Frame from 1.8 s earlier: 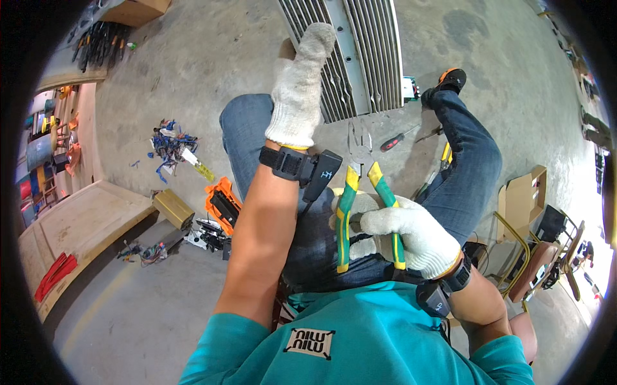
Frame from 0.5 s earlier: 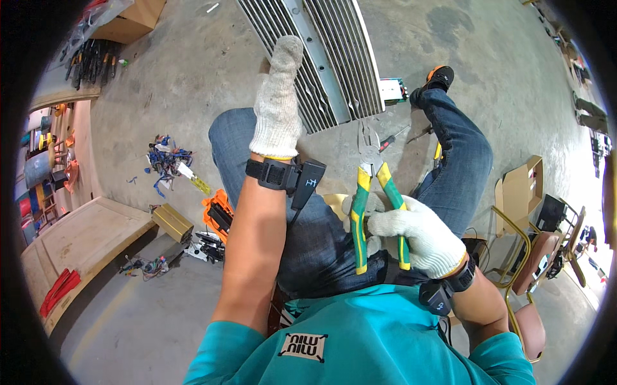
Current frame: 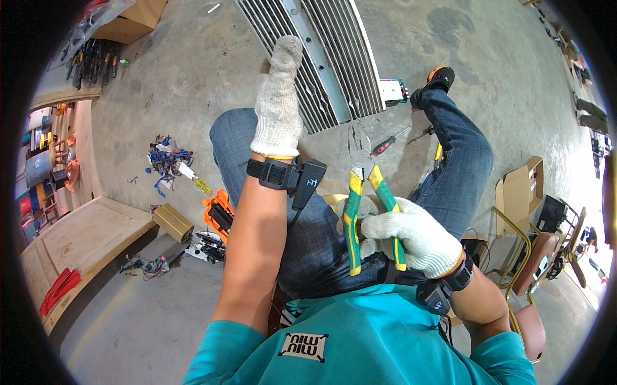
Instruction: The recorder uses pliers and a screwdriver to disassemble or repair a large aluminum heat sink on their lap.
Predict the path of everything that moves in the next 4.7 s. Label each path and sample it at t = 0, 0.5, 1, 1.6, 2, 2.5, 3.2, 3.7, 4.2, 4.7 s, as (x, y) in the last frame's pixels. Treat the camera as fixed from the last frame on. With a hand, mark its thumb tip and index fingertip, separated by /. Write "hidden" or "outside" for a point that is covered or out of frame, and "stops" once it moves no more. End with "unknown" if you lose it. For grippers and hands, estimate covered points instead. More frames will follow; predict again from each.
green and yellow pliers: (367, 193) (364, 183) (367, 183) (364, 183) (367, 184) (365, 183) (372, 185) (380, 188) (377, 185) (375, 188)
left hand: (279, 52)/(290, 43) (276, 50)/(295, 45) (279, 51)/(296, 44) (277, 49)/(296, 41) (276, 49)/(286, 39) (279, 47)/(294, 37) (263, 60)/(277, 40) (275, 56)/(291, 36) (268, 54)/(282, 37) (275, 51)/(285, 33)
right hand: (366, 226)/(345, 211) (357, 213)/(338, 203) (358, 212)/(340, 204) (356, 217)/(335, 197) (361, 219)/(338, 203) (358, 218)/(335, 204) (370, 219)/(345, 208) (381, 224)/(358, 216) (372, 218)/(351, 202) (368, 225)/(350, 209)

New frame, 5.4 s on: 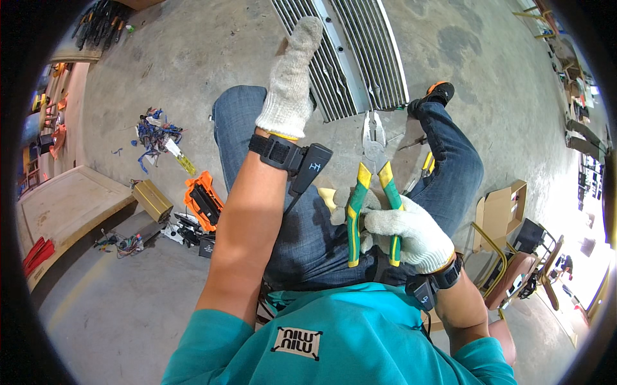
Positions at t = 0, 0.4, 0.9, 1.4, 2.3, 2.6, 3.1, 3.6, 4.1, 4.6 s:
finned aluminum heat sink: (342, 48) (343, 48) (346, 51) (352, 57) (350, 51) (354, 53) (359, 52) (373, 54) (354, 53) (344, 53)
green and yellow pliers: (374, 183) (377, 182) (383, 186) (385, 197) (392, 195) stops
left hand: (297, 35)/(309, 22) (303, 35)/(315, 21) (305, 36)/(317, 25) (322, 36)/(335, 32) (322, 37)/(328, 27) (327, 38)/(335, 26) (331, 45)/(335, 33) (357, 59)/(343, 38) (321, 48)/(334, 36) (306, 27)/(329, 30)
right hand: (367, 219)/(345, 202) (369, 214)/(348, 199) (383, 209)/(354, 207) (387, 220)/(360, 221) (385, 226)/(362, 211) (386, 221)/(362, 208) (382, 221)/(364, 209) (391, 216)/(368, 207) (389, 219)/(361, 211) (389, 230)/(355, 213)

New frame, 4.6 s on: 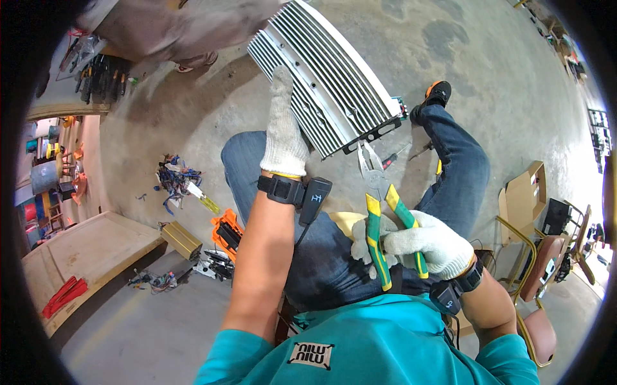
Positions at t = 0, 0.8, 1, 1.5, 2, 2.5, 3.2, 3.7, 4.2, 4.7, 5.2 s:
finned aluminum heat sink: (323, 85) (323, 80) (327, 81) (333, 82) (332, 81) (336, 83) (345, 82) (345, 83) (348, 83) (348, 84) (354, 86)
green and yellow pliers: (386, 209) (388, 209) (389, 205) (389, 204) (386, 207) (374, 202) (365, 195) (367, 194) (366, 195) (371, 195) (372, 197)
left hand: (281, 71)/(307, 65) (297, 81)/(308, 73) (301, 84)/(310, 78) (324, 92)/(313, 76) (320, 85)/(316, 75) (324, 83)/(316, 75) (323, 90)/(327, 75) (338, 100)/(321, 74) (340, 101)/(322, 75) (340, 101)/(323, 75) (347, 109)/(326, 74)
right hand: (389, 245)/(360, 233) (389, 244)/(364, 230) (387, 241)/(365, 230) (385, 233)/(366, 225) (382, 239)/(364, 231) (373, 232)/(354, 225) (366, 220)/(346, 213) (367, 216)/(348, 212) (367, 220)/(345, 214) (373, 219)/(348, 211) (375, 225)/(352, 217)

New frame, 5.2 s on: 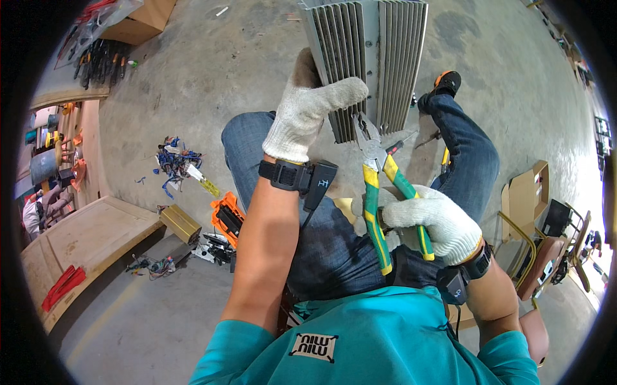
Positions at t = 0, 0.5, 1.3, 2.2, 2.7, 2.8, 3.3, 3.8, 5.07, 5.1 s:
finned aluminum heat sink: (368, 67) (369, 68) (370, 67) (360, 62) (362, 65) (364, 63) (374, 65) (364, 63) (348, 71) (348, 71)
green and yellow pliers: (384, 185) (386, 185) (384, 185) (366, 191) (380, 185) (378, 186) (379, 187) (386, 183) (391, 193) (391, 193)
left hand: (362, 90)/(339, 54) (364, 90)/(339, 53) (364, 93)/(340, 54) (354, 101)/(333, 56) (357, 102)/(337, 55) (358, 100)/(337, 54) (366, 106)/(342, 60) (369, 107)/(351, 70) (337, 94)/(350, 86) (336, 94)/(350, 87)
right hand: (387, 215)/(361, 205) (390, 212)/(362, 204) (390, 208)/(355, 202) (360, 219)/(335, 218) (379, 202)/(345, 206) (379, 199)/(344, 203) (382, 194)/(347, 196) (385, 186)/(360, 190) (388, 206)/(367, 200) (387, 207)/(367, 201)

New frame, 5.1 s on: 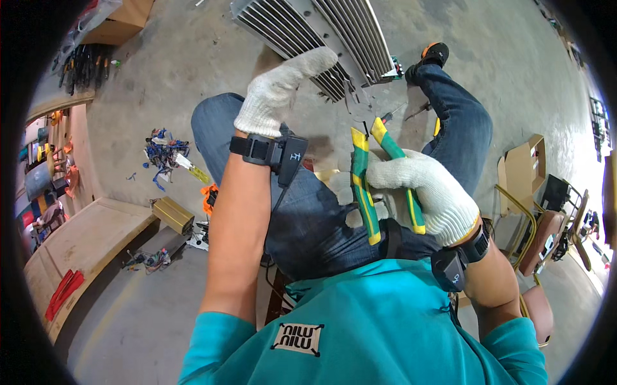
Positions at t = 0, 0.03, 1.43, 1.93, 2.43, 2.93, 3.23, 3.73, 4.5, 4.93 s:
left hand: (313, 60)/(326, 52) (311, 60)/(326, 53) (308, 71)/(330, 62) (322, 74)/(326, 58) (329, 74)/(326, 58) (292, 66)/(317, 51) (292, 59)/(317, 47) (289, 59)/(306, 51) (292, 66)/(319, 54) (290, 69)/(320, 57)
right hand: (371, 168)/(350, 165) (370, 168)/(349, 165) (367, 159)/(340, 166) (366, 163)/(339, 166) (366, 165)/(341, 163) (369, 180)/(343, 174) (369, 178)/(349, 175) (371, 175)/(349, 172) (376, 167)/(353, 166) (383, 165)/(347, 153)

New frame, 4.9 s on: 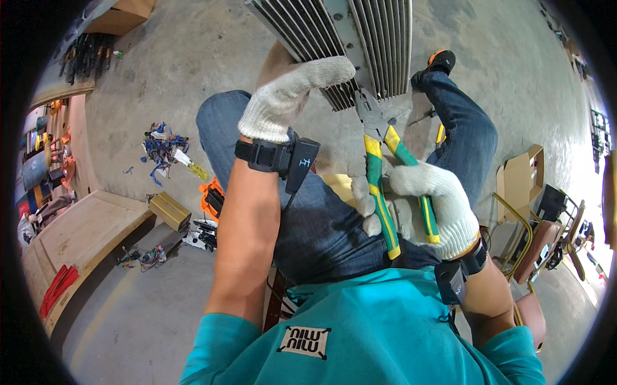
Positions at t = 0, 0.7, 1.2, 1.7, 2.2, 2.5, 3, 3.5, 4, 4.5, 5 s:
green and yellow pliers: (387, 162) (379, 165) (367, 160) (350, 159) (349, 155) (374, 158) (371, 171) (371, 167) (365, 162) (371, 167) (369, 165)
left hand: (306, 71)/(337, 60) (324, 65)/(339, 48) (318, 64)/(324, 31) (322, 57)/(332, 28) (290, 43)/(310, 23) (342, 54)/(348, 46) (331, 52)/(340, 42) (315, 49)/(329, 43) (323, 59)/(336, 49) (318, 54)/(333, 47) (320, 58)/(337, 50)
right hand: (398, 176)/(360, 161) (388, 186)/(352, 180) (375, 181)/(336, 177) (351, 181)/(318, 173) (350, 169)/(322, 160) (379, 179)/(337, 170) (373, 203)/(341, 185) (375, 199)/(344, 182) (365, 196)/(341, 181) (369, 196)/(344, 182) (371, 192)/(342, 182)

